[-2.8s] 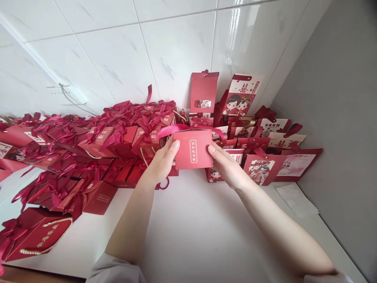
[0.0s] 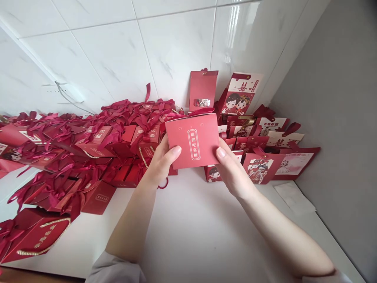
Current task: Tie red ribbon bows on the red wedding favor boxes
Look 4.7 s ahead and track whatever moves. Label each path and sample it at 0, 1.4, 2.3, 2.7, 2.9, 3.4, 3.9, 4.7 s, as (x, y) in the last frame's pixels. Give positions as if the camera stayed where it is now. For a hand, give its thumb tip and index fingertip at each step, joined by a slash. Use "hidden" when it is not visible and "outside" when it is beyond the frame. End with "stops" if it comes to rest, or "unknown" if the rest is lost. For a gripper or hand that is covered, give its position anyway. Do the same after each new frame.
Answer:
left hand: (178, 146)/(185, 130) (176, 145)/(185, 137) (189, 146)/(177, 125) (166, 130)/(197, 132) (170, 133)/(202, 135) (179, 139)/(202, 135) (176, 139)/(201, 134) (184, 143)/(207, 137)
right hand: (215, 148)/(209, 127) (208, 154)/(205, 127) (194, 169)/(219, 126) (202, 159)/(209, 128) (203, 159)/(212, 125) (203, 158)/(211, 125) (203, 158)/(211, 127) (201, 160)/(212, 128)

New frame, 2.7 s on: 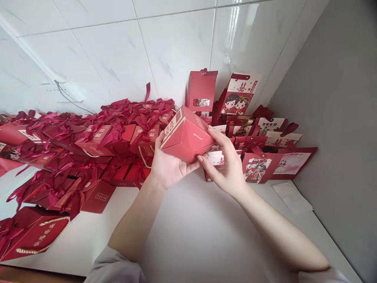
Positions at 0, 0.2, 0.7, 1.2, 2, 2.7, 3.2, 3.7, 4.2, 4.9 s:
red favor box with double-happiness panel and ribbon bow: (187, 135) (189, 137) (191, 140) (191, 140) (193, 144) (184, 140) (180, 142) (191, 126) (195, 133) (203, 142)
left hand: (166, 129)/(196, 131) (169, 132)/(201, 134) (178, 138)/(202, 135) (176, 138)/(200, 133) (183, 142)/(206, 136) (172, 138)/(189, 129) (175, 141)/(195, 132) (165, 130)/(190, 126) (175, 133)/(172, 117) (177, 141)/(188, 128)
right hand: (201, 158)/(208, 127) (202, 157)/(211, 124) (202, 157)/(210, 125) (202, 157)/(210, 126) (200, 159)/(211, 127) (201, 173)/(195, 166) (198, 176)/(186, 173) (201, 174)/(200, 155) (213, 146)/(207, 126) (222, 135)/(206, 133)

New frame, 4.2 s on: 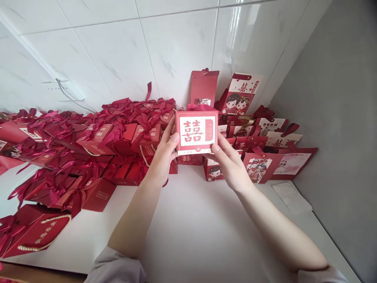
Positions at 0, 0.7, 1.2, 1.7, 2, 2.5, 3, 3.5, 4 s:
red favor box with double-happiness panel and ribbon bow: (196, 132) (204, 142) (204, 133) (210, 135) (207, 137) (196, 137) (196, 136) (193, 135) (196, 149)
left hand: (177, 133)/(174, 117) (179, 140)/(190, 128) (193, 150)/(190, 121) (194, 149)/(193, 121) (188, 144)/(192, 121) (176, 141)/(178, 126) (215, 169)/(168, 125) (199, 162)/(182, 125) (194, 171)/(190, 130)
right hand: (214, 145)/(208, 125) (223, 135)/(207, 133) (225, 134)/(212, 128) (213, 145)/(203, 136) (209, 147)/(197, 140) (217, 142)/(202, 134) (211, 142)/(198, 142) (212, 154)/(217, 130) (218, 150)/(209, 127)

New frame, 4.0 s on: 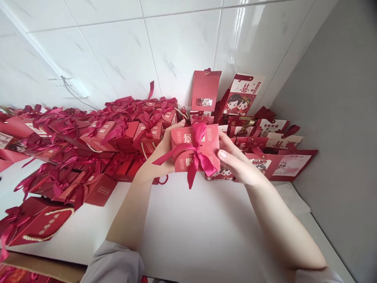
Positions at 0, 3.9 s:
right hand: (217, 148)/(210, 127) (201, 183)/(192, 177)

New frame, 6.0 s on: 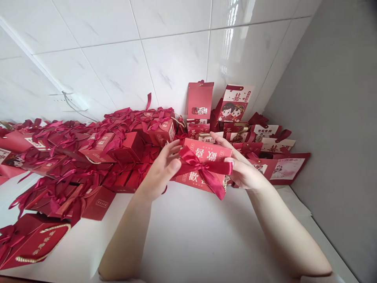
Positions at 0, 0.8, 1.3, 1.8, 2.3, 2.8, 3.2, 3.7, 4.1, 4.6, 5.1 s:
red favor box with gold lettering and ribbon bow: (202, 166) (189, 156) (190, 157) (197, 163) (192, 162) (194, 193) (192, 194) stops
right hand: (221, 158)/(211, 132) (220, 158)/(213, 155) (205, 166)/(202, 145) (211, 155)/(212, 133) (210, 164)/(205, 138) (208, 177)/(204, 173) (214, 190)/(210, 186) (199, 187)/(206, 190) (197, 184)/(205, 190) stops

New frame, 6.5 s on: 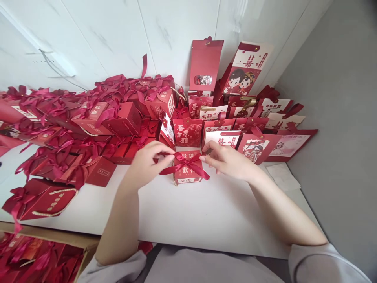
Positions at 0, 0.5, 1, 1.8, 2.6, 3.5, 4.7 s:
left hand: (173, 159)/(175, 157) (186, 162)/(187, 162) (185, 164)/(186, 162) (181, 160)/(179, 160) (178, 156)/(177, 163) (179, 155)/(183, 158) (178, 153)/(179, 166)
right hand: (203, 158)/(206, 158) (205, 173)/(200, 159) (210, 173)/(200, 157) (187, 164)/(187, 164) (187, 164)/(186, 165) (187, 164)/(186, 167) (196, 172)/(205, 171)

